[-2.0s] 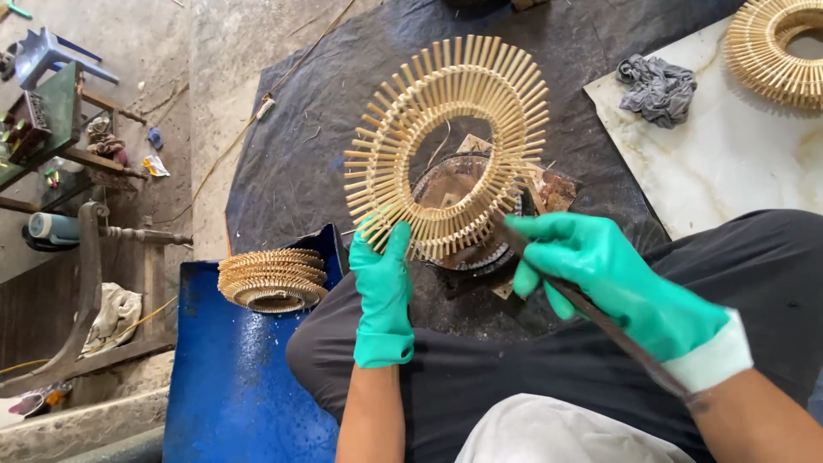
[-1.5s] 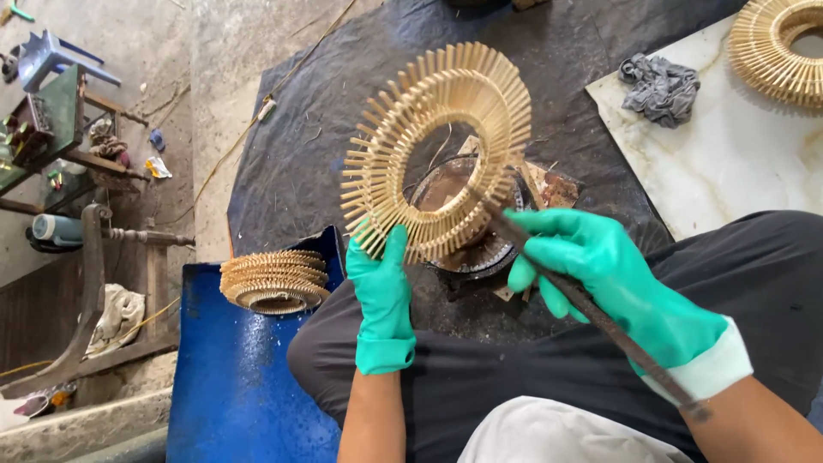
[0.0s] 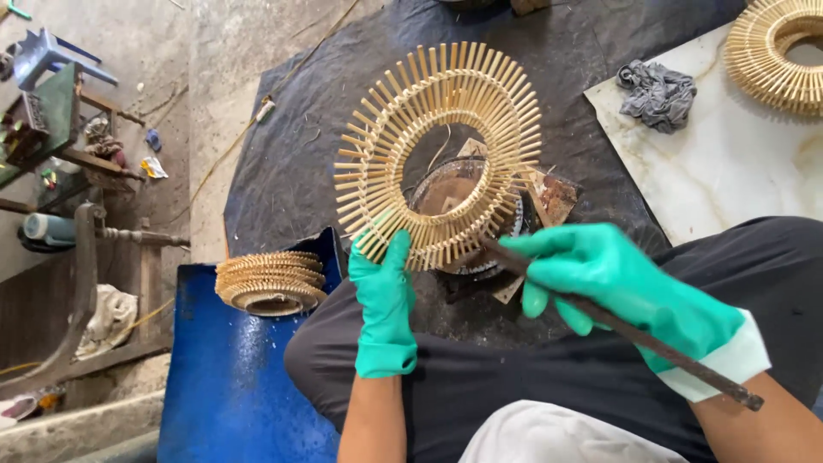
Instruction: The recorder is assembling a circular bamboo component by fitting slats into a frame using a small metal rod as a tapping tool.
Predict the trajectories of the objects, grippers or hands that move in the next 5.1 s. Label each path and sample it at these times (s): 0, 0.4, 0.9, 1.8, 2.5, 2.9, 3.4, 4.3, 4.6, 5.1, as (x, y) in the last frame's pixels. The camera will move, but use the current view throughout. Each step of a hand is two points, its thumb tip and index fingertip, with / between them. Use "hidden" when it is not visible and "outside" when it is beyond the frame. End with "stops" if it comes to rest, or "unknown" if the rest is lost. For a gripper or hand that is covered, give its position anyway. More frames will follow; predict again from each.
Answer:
round bamboo slat frame: (438, 157) (457, 223) (449, 222) (444, 216) (451, 219) (461, 218) (458, 222) (455, 223) (459, 228) (463, 229)
long dark metal rod: (620, 324) (595, 261) (542, 198) (533, 188) (538, 204) (595, 192) (566, 292) (596, 304) (584, 302) (571, 303)
brown wooden disc: (458, 208) (458, 208) (458, 208) (458, 208) (450, 216) (460, 218) (455, 219) (453, 221) (456, 225) (462, 227)
left hand: (402, 232)/(384, 215) (424, 275)/(433, 250) (400, 251)/(380, 232) (400, 247)/(378, 235) (472, 247)/(467, 190) (470, 248)/(448, 200) (474, 250)/(457, 204) (474, 245)/(452, 211) (469, 254)/(462, 215) (479, 248)/(447, 206)
right hand: (532, 269)/(503, 251) (563, 191)/(552, 201) (516, 202)/(521, 203) (509, 194)/(515, 195) (518, 213)/(521, 219) (608, 151)/(583, 156) (538, 251)/(530, 237) (580, 258)/(571, 244) (567, 259)/(560, 240) (548, 261)/(538, 246)

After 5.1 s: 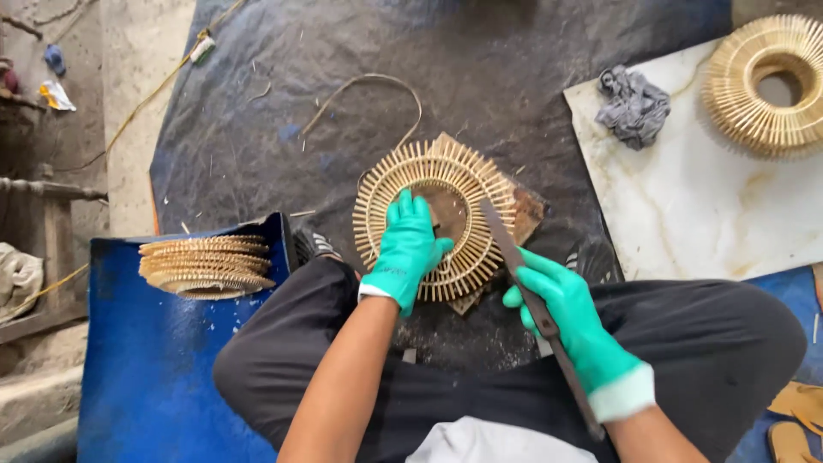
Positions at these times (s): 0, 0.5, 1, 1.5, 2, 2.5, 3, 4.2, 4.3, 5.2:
long dark metal rod: (541, 316) (564, 323) (541, 313) (568, 310) (562, 318) (566, 334) (537, 314) (562, 329) (561, 322) (546, 309)
left hand: (449, 242)/(418, 193) (442, 251)/(431, 193) (455, 254)/(439, 196) (457, 255)/(448, 201) (454, 249)/(430, 198) (448, 251)/(426, 196) (452, 254)/(432, 198) (447, 251)/(427, 196) (441, 256)/(435, 198) (432, 252)/(436, 201)
right hand: (523, 274)/(512, 251) (547, 276)/(539, 250) (518, 272)/(507, 251) (555, 265)/(554, 241) (545, 276)/(538, 256) (542, 287)/(530, 266) (519, 265)/(514, 243) (537, 282)/(526, 262) (544, 274)/(542, 250) (517, 264)/(503, 248)

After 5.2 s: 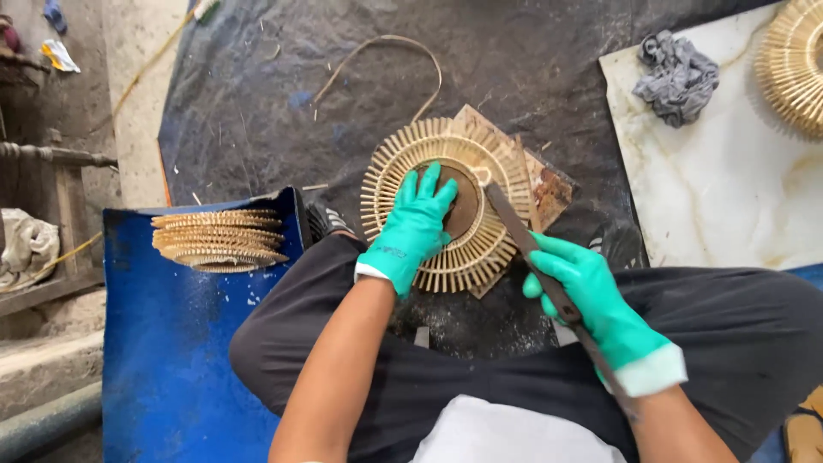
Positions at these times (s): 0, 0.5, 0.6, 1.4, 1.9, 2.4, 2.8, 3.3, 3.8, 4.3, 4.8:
round bamboo slat frame: (445, 205) (448, 200) (448, 196) (444, 207) (451, 211) (458, 213) (469, 210) (460, 211) (444, 197) (445, 204) (439, 196)
long dark metal rod: (563, 302) (564, 299) (558, 298) (586, 340) (582, 335) (578, 326) (532, 194) stops
brown wooden disc: (442, 201) (445, 196) (447, 192) (442, 203) (448, 208) stops
left hand: (445, 235)/(453, 182) (455, 232)/(439, 176) (456, 235)/(444, 178) (442, 236)/(450, 185) (445, 221)/(466, 191) (440, 242)/(426, 194) (413, 231)/(410, 208) (426, 186)/(411, 186) (400, 181)/(398, 175) (405, 186)/(406, 178) (422, 164)/(410, 169)
right hand: (538, 256)/(523, 237) (547, 251)/(537, 228) (536, 249)/(524, 232) (567, 285)/(550, 262) (575, 287)/(567, 263) (566, 267)/(566, 241) (564, 198)/(584, 160) (523, 134)/(532, 133) (496, 164)/(520, 141) (467, 160)/(498, 158) (441, 159)/(468, 167)

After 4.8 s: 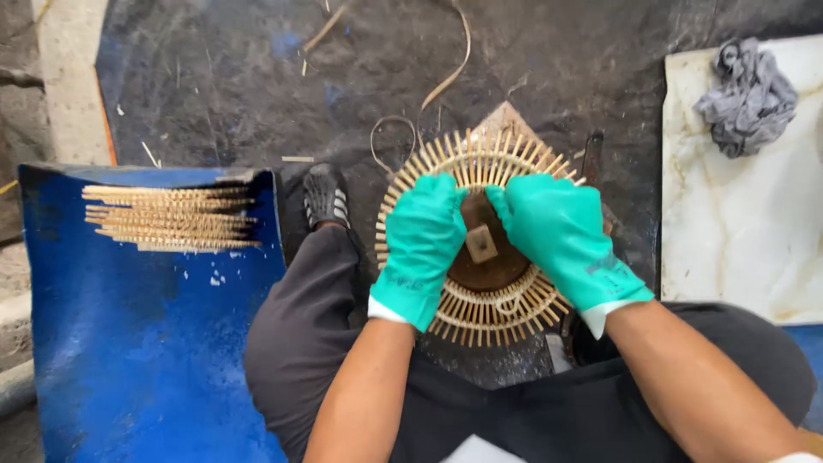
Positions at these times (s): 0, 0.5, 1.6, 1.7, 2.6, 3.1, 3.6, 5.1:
round bamboo slat frame: (481, 238) (492, 250) (495, 242) (494, 243) (483, 245) (483, 255) (489, 252) (471, 249)
left hand: (465, 191)/(448, 194) (475, 201)/(460, 204) (458, 255)/(440, 209) (459, 258)/(438, 213) (439, 222)/(441, 186) (433, 241)/(425, 205) (516, 362)/(510, 298) (457, 288)/(411, 255)
right hand: (492, 194)/(523, 205) (499, 207)/(508, 209) (494, 195)/(526, 201) (491, 196)/(522, 199) (512, 279)/(556, 309) (537, 257)/(561, 290) (616, 219)/(627, 229) (452, 207)/(493, 208)

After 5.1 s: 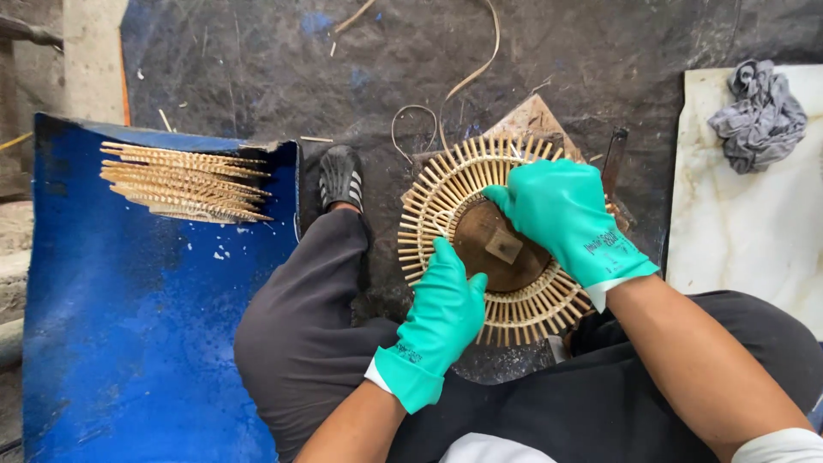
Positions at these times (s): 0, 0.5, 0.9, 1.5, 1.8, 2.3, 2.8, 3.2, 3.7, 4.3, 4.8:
round bamboo slat frame: (502, 240) (500, 245) (516, 238) (512, 241) (519, 238) (526, 241) (533, 240) (529, 234) (518, 258) (543, 284) (519, 238)
brown wooden disc: (503, 244) (496, 247) (515, 240) (501, 241) (507, 236) (512, 238) (522, 238) (520, 233) (503, 248) (518, 263) (518, 263)
left hand: (482, 280)/(437, 242) (433, 270)/(423, 258) (482, 303)/(433, 244) (482, 298)/(473, 280) (499, 295)/(485, 288) (471, 230)/(467, 191) (470, 239)/(473, 205) (467, 272)/(474, 248) (478, 347)/(523, 324) (375, 300)/(354, 268) (417, 242)/(407, 218)
right hand: (488, 196)/(530, 200) (520, 171)/(545, 182) (499, 197)/(537, 196) (576, 205)/(608, 177) (581, 187)/(598, 180) (607, 250)/(610, 282) (572, 254)/(582, 281) (562, 246)/(589, 269) (682, 220)/(680, 232) (702, 276)/(681, 223) (596, 228)/(595, 228)

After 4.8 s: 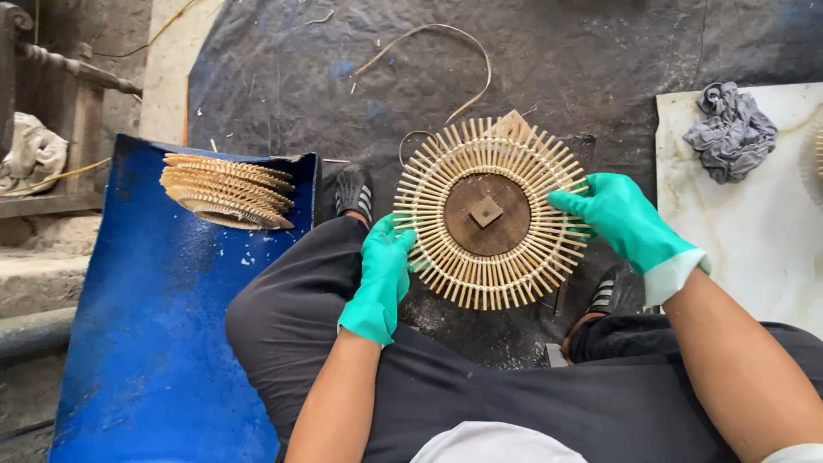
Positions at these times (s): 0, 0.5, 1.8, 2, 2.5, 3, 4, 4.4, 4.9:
round bamboo slat frame: (492, 213) (484, 216) (490, 219) (493, 221) (488, 214) (493, 226) (488, 220) (485, 236) (480, 230)
long dark metal rod: (572, 228) (572, 228) (572, 228) (572, 228) (572, 228) (572, 228) (593, 250) (633, 285) (583, 272)
brown wooden disc: (486, 213) (486, 215) (487, 223) (486, 222) (481, 217) (490, 226) (484, 218) (483, 233) (476, 221)
flat light wooden stick: hidden hidden hidden hidden hidden hidden (591, 245) (607, 265) (541, 274)
left hand: (412, 232)/(404, 214) (500, 265)/(505, 185) (353, 196)/(401, 195) (393, 196)/(407, 207) (435, 206)/(402, 169) (491, 237)/(443, 173) (496, 247)/(457, 177) (498, 226)/(463, 176) (540, 241)/(550, 232)
right hand: (552, 197)/(556, 202) (541, 202)/(557, 202) (565, 178)/(554, 195) (571, 173)/(564, 189) (592, 144)/(593, 168) (538, 191)/(566, 197) (569, 263)/(595, 260) (610, 275)/(612, 283) (582, 318)/(588, 297)

